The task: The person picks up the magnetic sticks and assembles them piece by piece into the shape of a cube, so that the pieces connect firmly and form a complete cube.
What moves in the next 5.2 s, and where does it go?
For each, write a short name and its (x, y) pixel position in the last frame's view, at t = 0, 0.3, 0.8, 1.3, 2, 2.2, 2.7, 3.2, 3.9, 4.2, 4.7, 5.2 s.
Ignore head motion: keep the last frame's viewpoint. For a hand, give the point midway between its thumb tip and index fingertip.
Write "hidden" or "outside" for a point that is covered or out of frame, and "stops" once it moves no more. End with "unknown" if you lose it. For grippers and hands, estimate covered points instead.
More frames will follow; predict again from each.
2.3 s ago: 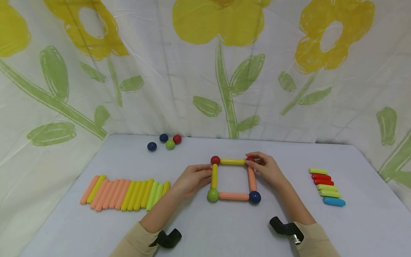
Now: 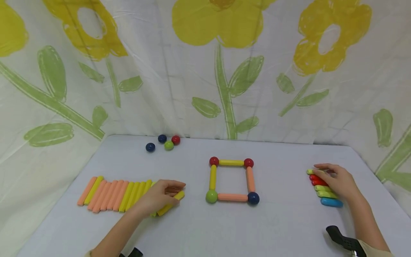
long yellow magnetic stick: (171, 204) (172, 204) (174, 201) (180, 196) (203, 168) (209, 167) (216, 172) (220, 177) (222, 182) stops
short light green magnetic stick: (315, 172) (316, 172) (317, 167) (305, 161) (270, 153) (263, 154) (248, 165) (241, 170) (239, 167) (237, 165) (238, 163) (240, 169)
left hand: (180, 194) (182, 196) (182, 193) (187, 188) (207, 163) (213, 162) (221, 170) (223, 176) (226, 178) (225, 177) (224, 178) (226, 181)
right hand: (314, 169) (313, 170) (314, 166) (301, 160) (266, 153) (259, 154) (244, 165) (236, 170) (235, 166) (237, 162) (246, 158) (247, 163)

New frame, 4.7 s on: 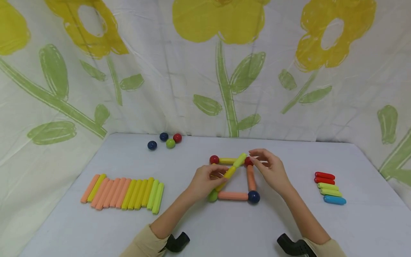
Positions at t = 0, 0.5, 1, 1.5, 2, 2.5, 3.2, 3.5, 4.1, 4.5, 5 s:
short light green magnetic stick: (240, 161) (242, 166) (240, 170) stops
long light green magnetic stick: (158, 198) (158, 198) (158, 198) (158, 198) (158, 198) (158, 198) (170, 200) (172, 199) (191, 178) (201, 156) (210, 147)
left hand: (226, 176) (228, 178) (228, 180) (227, 180) (199, 177) (155, 189) (173, 196) (174, 196) (189, 170) (197, 149) (206, 143)
right hand: (248, 156) (248, 161) (249, 161) (249, 162) (248, 162) stops

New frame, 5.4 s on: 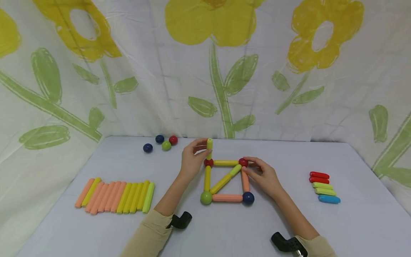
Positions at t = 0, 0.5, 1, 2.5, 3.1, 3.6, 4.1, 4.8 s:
green magnetic ball: (166, 146) (166, 146) hidden (174, 139) (200, 129) (208, 134) stops
left hand: (207, 145) (207, 145) (183, 130) (172, 138) (197, 128) (205, 134) (203, 134) (171, 149)

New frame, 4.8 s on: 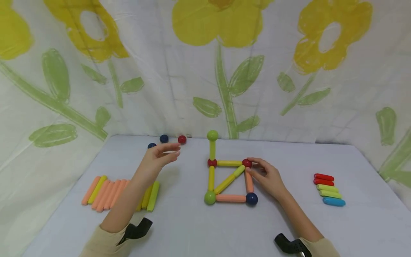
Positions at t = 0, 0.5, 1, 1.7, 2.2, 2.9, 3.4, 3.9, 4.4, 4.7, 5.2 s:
long light green magnetic stick: (153, 196) (153, 196) (155, 197) (166, 199) (185, 186) (236, 153) (250, 151) stops
left hand: (176, 149) (157, 176) (161, 185) (170, 198) (188, 177) (234, 148) (249, 145) (251, 146) (251, 144) (246, 136) (192, 114)
right hand: (245, 165) (245, 165) (248, 173) (248, 198) stops

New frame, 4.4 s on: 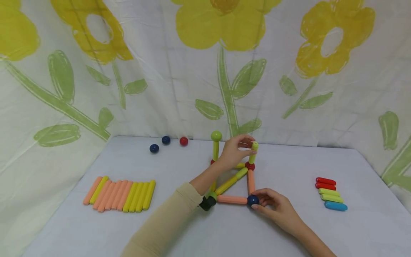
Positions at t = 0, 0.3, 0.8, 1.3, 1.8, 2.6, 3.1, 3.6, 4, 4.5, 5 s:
red magnetic ball: (184, 141) (184, 141) (184, 141) (184, 141) (184, 141) (204, 117) (245, 129) (257, 140) stops
left hand: (253, 146) (248, 138) (195, 115) (187, 132) (184, 140) (204, 117) (245, 129) (258, 139) (258, 141) (251, 142) (213, 165)

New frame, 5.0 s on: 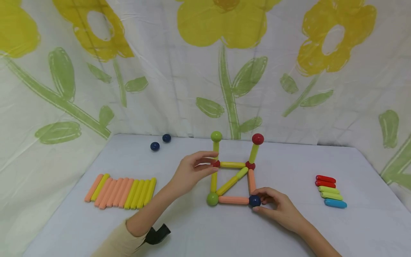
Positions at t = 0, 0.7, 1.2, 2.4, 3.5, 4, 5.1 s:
long yellow magnetic stick: (150, 191) (150, 191) (159, 193) (197, 156) (235, 134) (237, 137) (237, 137)
left hand: (214, 163) (152, 183) (162, 191) (197, 153) (236, 134) (240, 138) (151, 178)
right hand: (250, 201) (250, 201) (251, 201) (251, 201) (252, 200) (252, 200) (316, 172)

